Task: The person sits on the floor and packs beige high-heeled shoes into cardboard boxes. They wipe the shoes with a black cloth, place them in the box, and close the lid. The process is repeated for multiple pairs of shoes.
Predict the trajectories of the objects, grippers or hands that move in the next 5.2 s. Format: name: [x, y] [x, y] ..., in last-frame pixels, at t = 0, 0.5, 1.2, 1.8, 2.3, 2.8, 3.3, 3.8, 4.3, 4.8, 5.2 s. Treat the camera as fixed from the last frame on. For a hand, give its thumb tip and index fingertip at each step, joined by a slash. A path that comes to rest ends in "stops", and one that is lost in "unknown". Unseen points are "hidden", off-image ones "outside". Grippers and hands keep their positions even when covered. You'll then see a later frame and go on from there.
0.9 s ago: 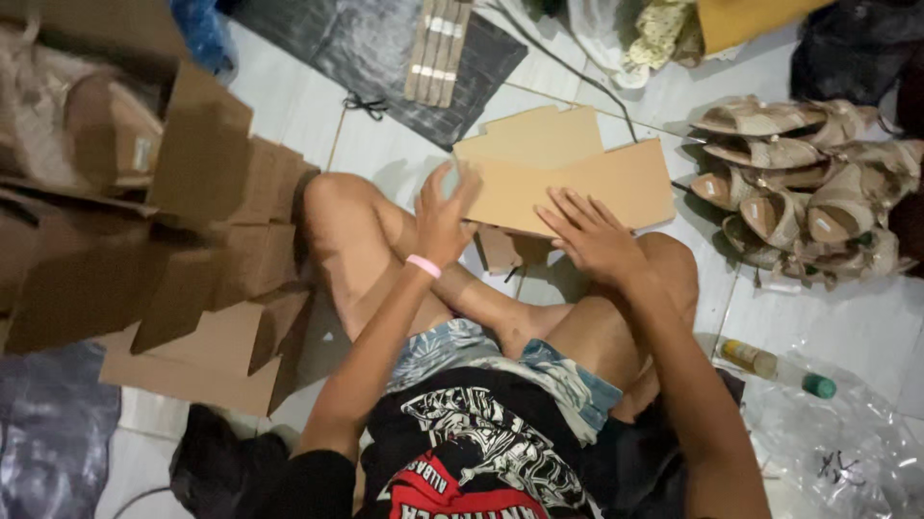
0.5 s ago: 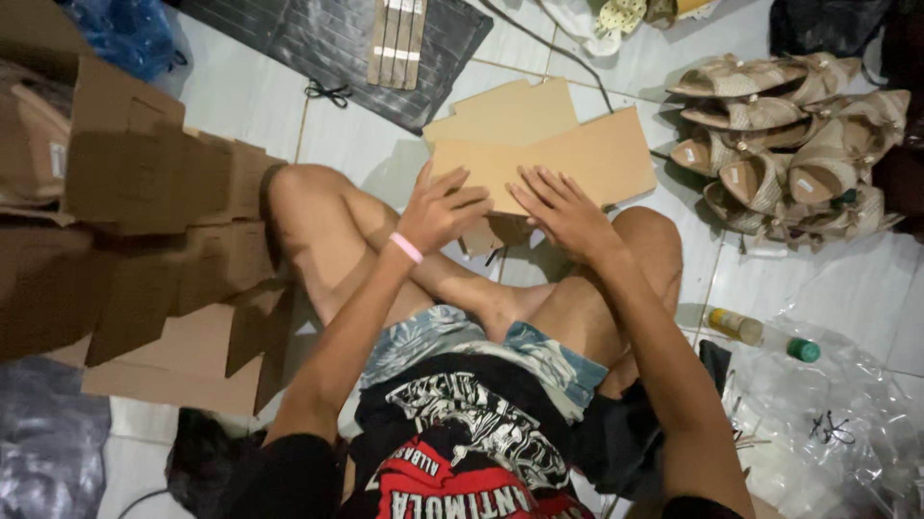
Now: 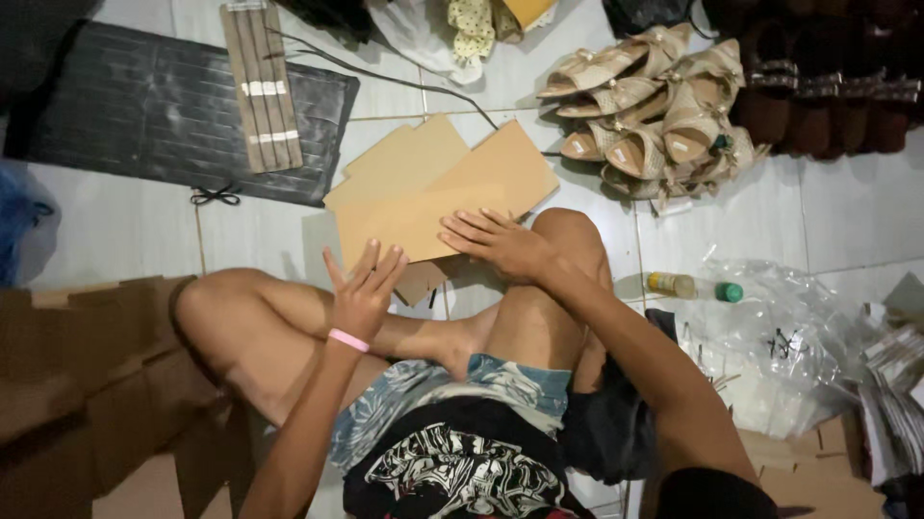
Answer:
foldable tan cardboard shoe box: [437, 206] [438, 205] [418, 252] [418, 252] [447, 217] [462, 211] [485, 194] [468, 213] [451, 226] [442, 229] [437, 230]
left hand: [384, 275]/[403, 255] [404, 275]/[406, 238] outside/[239, 516] outside [447, 265]/[465, 245] [451, 273]/[482, 254] [444, 348]/[459, 283] [453, 365]/[465, 297] [417, 302]/[355, 235] [394, 250]/[398, 216] [393, 251]/[394, 241]
right hand: [482, 257]/[443, 233] [479, 266]/[446, 224] [402, 353]/[382, 314] [422, 281]/[415, 274] [453, 326]/[446, 309] [446, 333]/[441, 310] [491, 285]/[481, 274] [511, 257]/[505, 232] [514, 255]/[524, 230] [462, 212]/[474, 203] [480, 219]/[477, 204]

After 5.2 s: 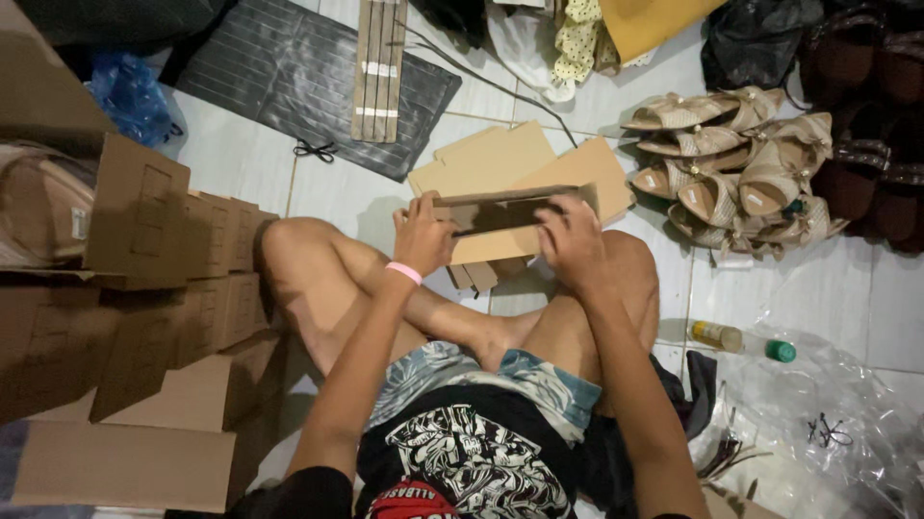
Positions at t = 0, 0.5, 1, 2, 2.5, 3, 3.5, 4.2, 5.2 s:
foldable tan cardboard shoe box: [505, 223] [507, 220] [511, 223] [500, 195] [507, 198] stops
pair of beige woven shoes: [783, 166] [783, 166] [783, 166] [783, 166] [789, 166] [853, 145] [544, 296] [535, 312] [560, 284]
left hand: [457, 236]/[459, 228] [463, 227]/[456, 191] [475, 234]/[463, 217] [438, 135]/[430, 147] [412, 200]/[418, 195] [381, 211]/[376, 211] [512, 269]/[477, 227] [464, 285]/[459, 218] [544, 311]/[511, 220]
right hand: [545, 225]/[545, 210] [556, 234]/[551, 217] [560, 214]/[561, 206] [544, 242]/[553, 208] [802, 170]/[785, 170] [774, 222]/[819, 202] [649, 351]/[643, 328] [672, 370]/[676, 366] [608, 354]/[594, 373]

